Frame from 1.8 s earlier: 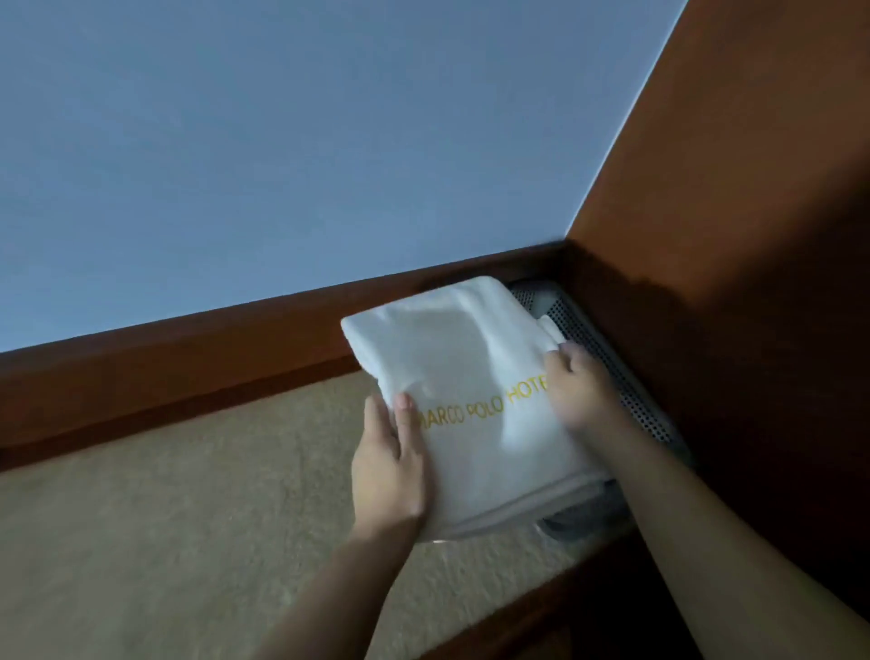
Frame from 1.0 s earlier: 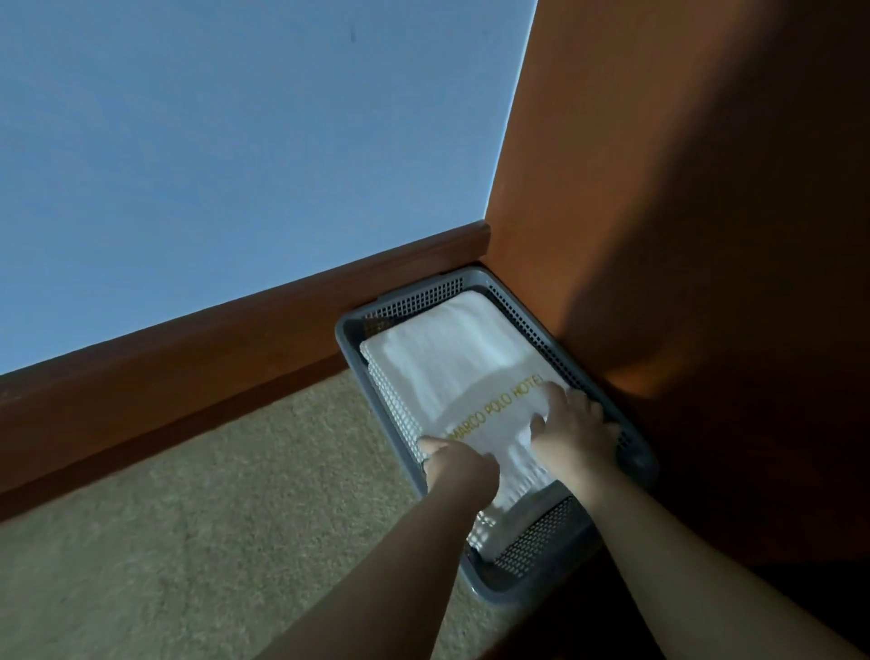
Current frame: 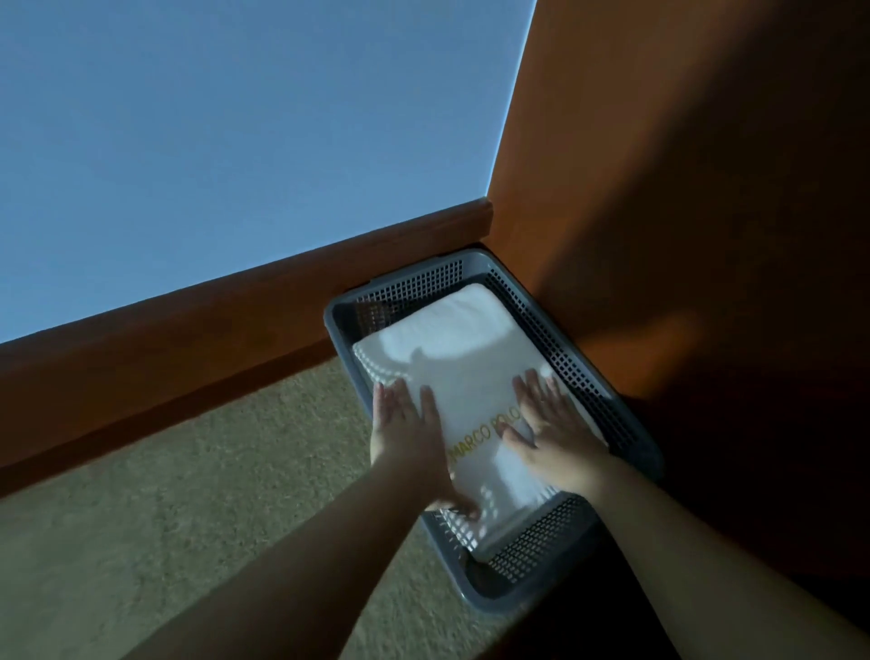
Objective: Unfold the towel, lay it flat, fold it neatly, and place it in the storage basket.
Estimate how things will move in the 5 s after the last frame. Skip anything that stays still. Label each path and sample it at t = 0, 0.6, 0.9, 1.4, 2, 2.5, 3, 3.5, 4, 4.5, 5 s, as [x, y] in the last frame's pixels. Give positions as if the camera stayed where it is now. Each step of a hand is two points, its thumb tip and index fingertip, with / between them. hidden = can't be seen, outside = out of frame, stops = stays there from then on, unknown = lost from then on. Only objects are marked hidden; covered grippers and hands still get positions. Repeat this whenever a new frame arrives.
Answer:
left hand: [485, 503]/[421, 377] [474, 444]/[412, 334] [470, 444]/[419, 335] [461, 534]/[432, 442] unknown
right hand: [499, 423]/[518, 375] [435, 366]/[455, 313] [435, 371]/[461, 321] [464, 494]/[485, 433] outside unknown

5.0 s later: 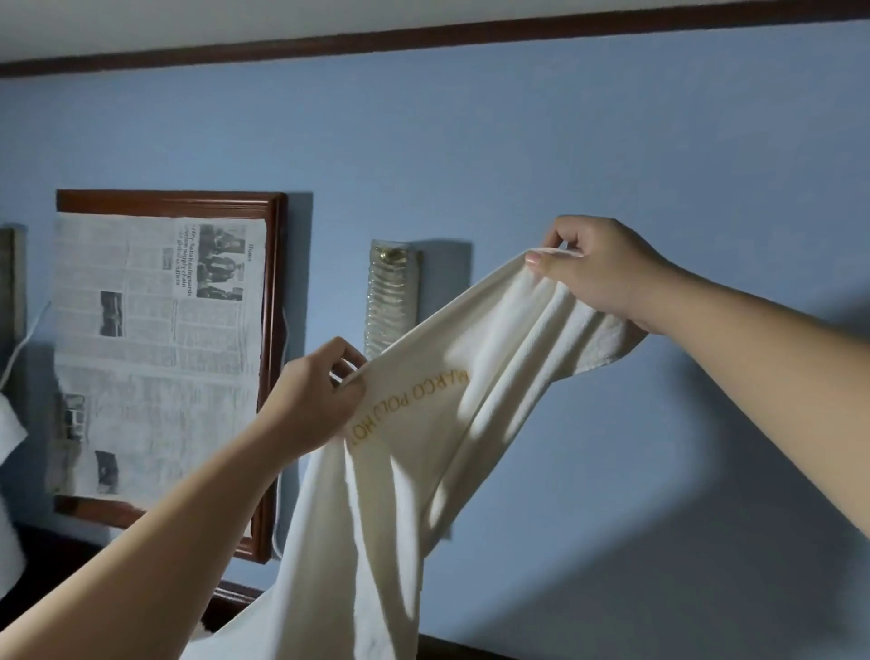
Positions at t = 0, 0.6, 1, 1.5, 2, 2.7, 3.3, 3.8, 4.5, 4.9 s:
white hotel towel with gold lettering: [401, 469] [491, 532] [541, 641] outside outside outside outside outside outside outside
left hand: [360, 378]/[364, 375] [316, 361]/[330, 355] [313, 383]/[312, 398] [569, 376]/[535, 382] outside/[851, 469] [801, 618]/[713, 648] outside outside outside outside/[836, 497]
right hand: [530, 250]/[548, 269] [795, 258]/[824, 283] outside outside outside outside outside outside outside outside

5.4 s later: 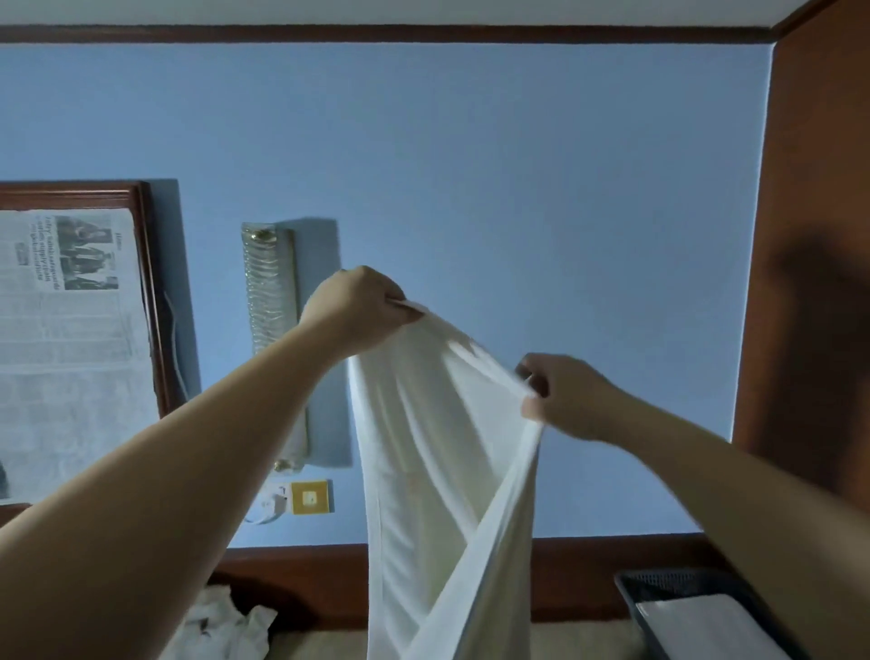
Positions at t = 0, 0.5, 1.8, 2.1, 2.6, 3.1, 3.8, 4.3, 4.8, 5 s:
white hotel towel with gold lettering: [446, 497] [427, 512] [402, 557] [426, 583] [444, 566] [417, 605] [470, 634] [501, 654] [513, 649] [513, 657]
left hand: [417, 307]/[394, 323] [396, 306]/[381, 311] [301, 358]/[305, 365] [415, 408]/[391, 419] [435, 399]/[431, 396] [376, 409]/[371, 414] [376, 461]/[388, 432] [505, 486]/[504, 457] [513, 498]/[504, 499] [499, 498]/[476, 503]
right hand: [530, 408]/[526, 396] [563, 326]/[558, 327] [560, 455]/[572, 474] [497, 407]/[496, 403] [428, 396]/[465, 396] [488, 479]/[502, 491] [475, 460]/[493, 455] [479, 422]/[494, 427] [502, 431]/[513, 440] [498, 444]/[512, 450]

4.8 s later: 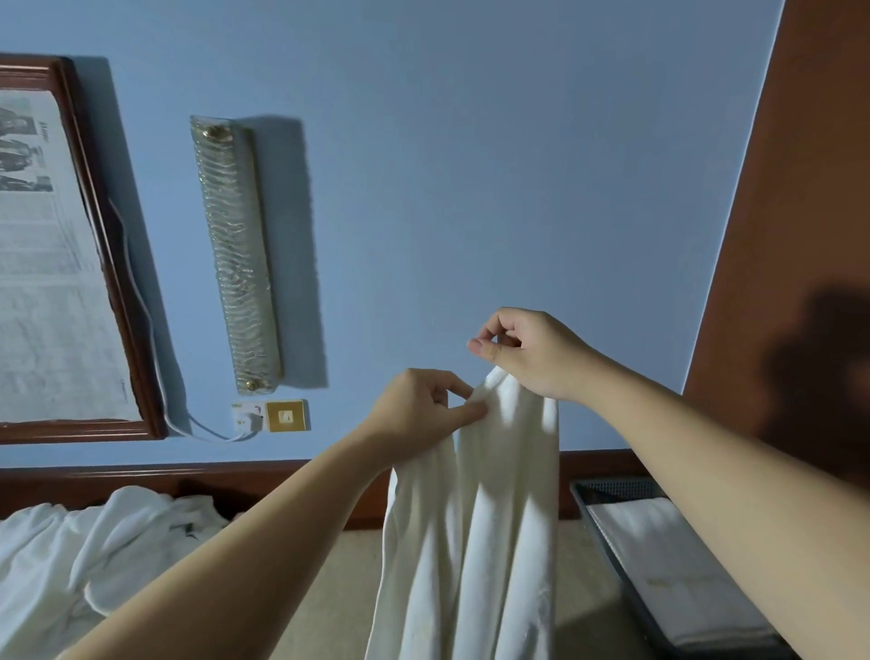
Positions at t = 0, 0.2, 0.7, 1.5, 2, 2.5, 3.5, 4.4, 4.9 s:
white hotel towel with gold lettering: [473, 531] [473, 537] [437, 531] [431, 529] [446, 526] [438, 530] [412, 566] [419, 562] [432, 534]
left hand: [481, 404]/[472, 405] [467, 405]/[445, 408] [376, 368]/[343, 370] [331, 395]/[341, 400] [460, 402]/[398, 399] [414, 388]/[379, 401] [343, 441]/[318, 447] [403, 427]/[398, 405] [425, 433]/[423, 403]
right hand: [473, 340]/[483, 349] [468, 352]/[482, 359] [503, 416]/[550, 412] [503, 379]/[504, 387] [452, 366]/[453, 373] [466, 409]/[498, 409] [514, 445]/[535, 445] [456, 441]/[449, 445] [450, 428]/[452, 435]

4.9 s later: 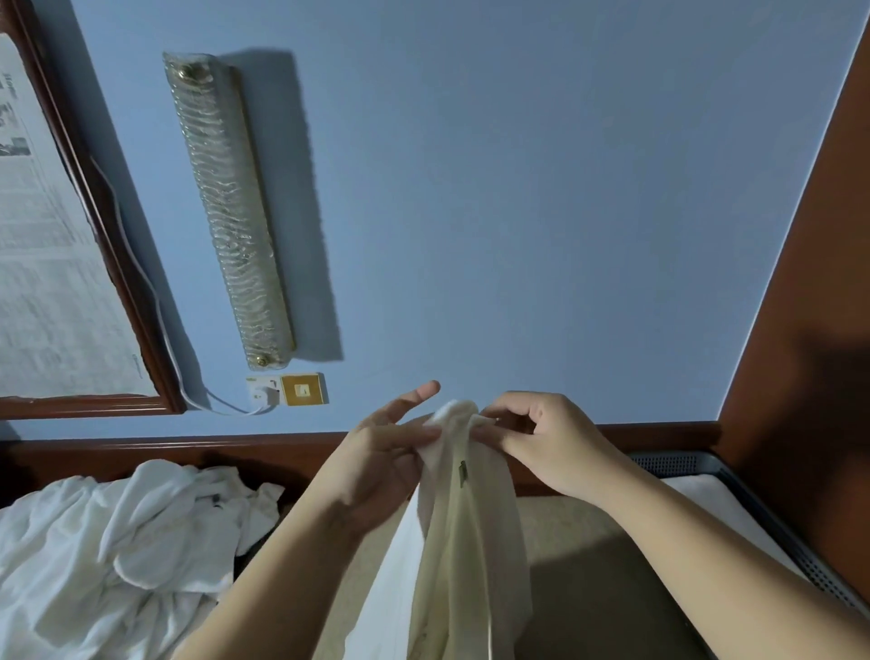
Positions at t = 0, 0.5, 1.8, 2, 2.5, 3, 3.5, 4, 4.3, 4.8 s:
white hotel towel with gold lettering: [451, 551] [457, 543] [461, 563] [455, 562] [454, 568] [463, 572] [483, 538] [494, 526] [503, 578] [518, 608]
left hand: [442, 430]/[439, 391] [457, 411]/[450, 370] [434, 442]/[464, 453] [444, 440]/[451, 444] [454, 438]/[471, 451] [467, 460]/[460, 454] [464, 440]/[453, 467] [430, 456]/[425, 488] [408, 490]/[402, 524] [356, 532]/[374, 525]
right hand: [471, 424]/[474, 431] [465, 432]/[479, 442] [473, 424]/[477, 430] [474, 433]/[480, 438] [460, 431]/[468, 435] [463, 396]/[456, 400] [467, 331]/[472, 339] [575, 280]/[577, 286] [602, 322]/[600, 325] [644, 394]/[626, 381]

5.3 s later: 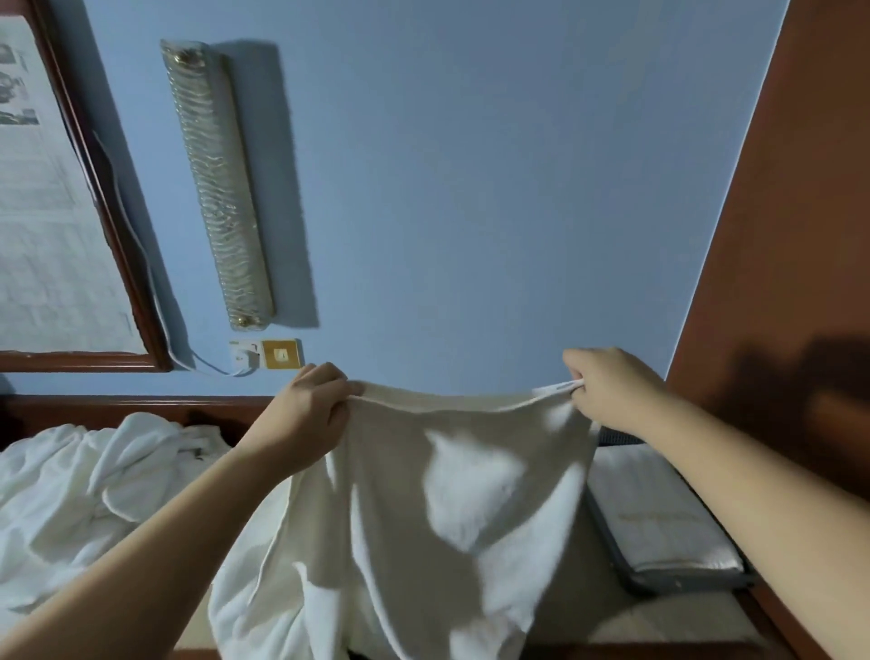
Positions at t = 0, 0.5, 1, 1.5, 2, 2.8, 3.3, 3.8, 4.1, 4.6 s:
white hotel towel with gold lettering: [415, 524] [428, 576] [422, 575] [429, 574] [435, 562] [430, 551] [429, 567] [422, 573] [409, 564] [334, 557]
left hand: [333, 399]/[351, 395] [380, 442]/[393, 436] [385, 450]/[410, 436] [388, 459]/[404, 443] [381, 499]/[376, 510] [321, 542]/[286, 570] [310, 538]/[313, 521] [285, 509]/[293, 507] [325, 493]/[299, 484] [197, 415]/[234, 391]
right hand: [598, 389]/[589, 384] [424, 486]/[419, 427] [407, 459]/[421, 456] [442, 458]/[443, 454] [458, 431]/[462, 439] [466, 421]/[469, 430] [470, 431]/[475, 439] [473, 434]/[472, 443] [503, 436]/[483, 435] [453, 391]/[440, 406]

